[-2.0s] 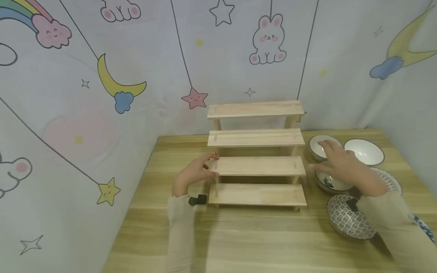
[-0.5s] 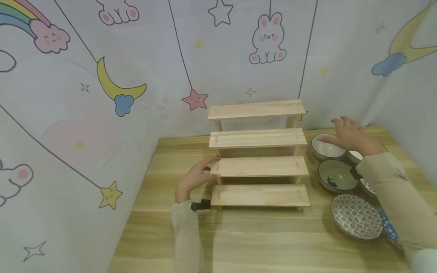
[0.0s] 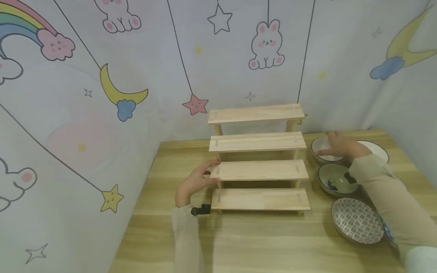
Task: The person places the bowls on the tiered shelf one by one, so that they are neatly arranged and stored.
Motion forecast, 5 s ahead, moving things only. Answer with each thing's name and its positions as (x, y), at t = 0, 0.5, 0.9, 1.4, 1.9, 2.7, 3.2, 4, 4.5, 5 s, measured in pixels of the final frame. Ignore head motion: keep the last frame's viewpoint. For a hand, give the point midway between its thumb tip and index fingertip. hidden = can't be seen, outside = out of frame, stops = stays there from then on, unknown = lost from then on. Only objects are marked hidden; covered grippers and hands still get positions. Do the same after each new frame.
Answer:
off-white bowl with dark rim: (328, 150) (327, 148) (326, 149) (324, 149) (319, 147) (324, 135) (332, 124) (336, 117) (327, 113) (317, 108)
right hand: (316, 142) (315, 147) (312, 146) (309, 146) (305, 146) (308, 132) (315, 121) (318, 111) (309, 108) unknown

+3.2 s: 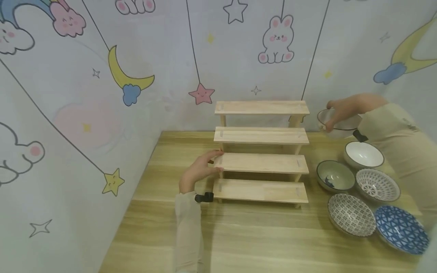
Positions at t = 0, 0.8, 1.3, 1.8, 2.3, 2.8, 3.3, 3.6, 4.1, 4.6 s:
off-white bowl with dark rim: (339, 121) (343, 114) (334, 110) (325, 105) (316, 99) (300, 94) (284, 94) (277, 94) (268, 93) (253, 91)
right hand: (320, 119) (324, 109) (316, 106) unknown

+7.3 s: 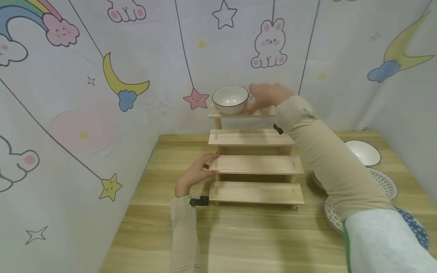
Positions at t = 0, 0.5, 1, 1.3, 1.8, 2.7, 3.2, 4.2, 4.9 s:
right hand: (244, 102) (256, 102) (278, 105) (289, 107) (296, 105) (317, 119) (332, 131) (344, 156) unknown

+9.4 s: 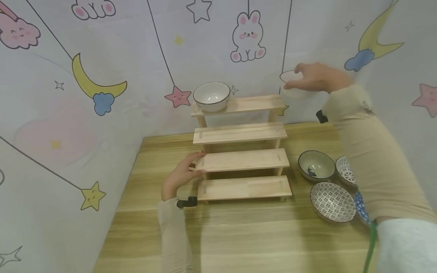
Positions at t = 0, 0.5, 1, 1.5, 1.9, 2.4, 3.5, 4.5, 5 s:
bright white bowl with dark rim: (300, 83) (287, 85) (271, 89) (266, 93) stops
right hand: (285, 79) (273, 84) (259, 90) (255, 94) (253, 93) (254, 89) (272, 93) (289, 111) (297, 127)

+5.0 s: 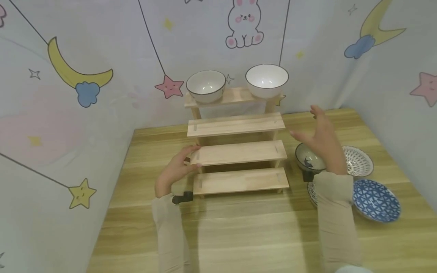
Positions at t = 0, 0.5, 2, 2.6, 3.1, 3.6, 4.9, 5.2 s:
right hand: (296, 119) (301, 134) (303, 155) (303, 156) (299, 156) (299, 160) (303, 162) (299, 160)

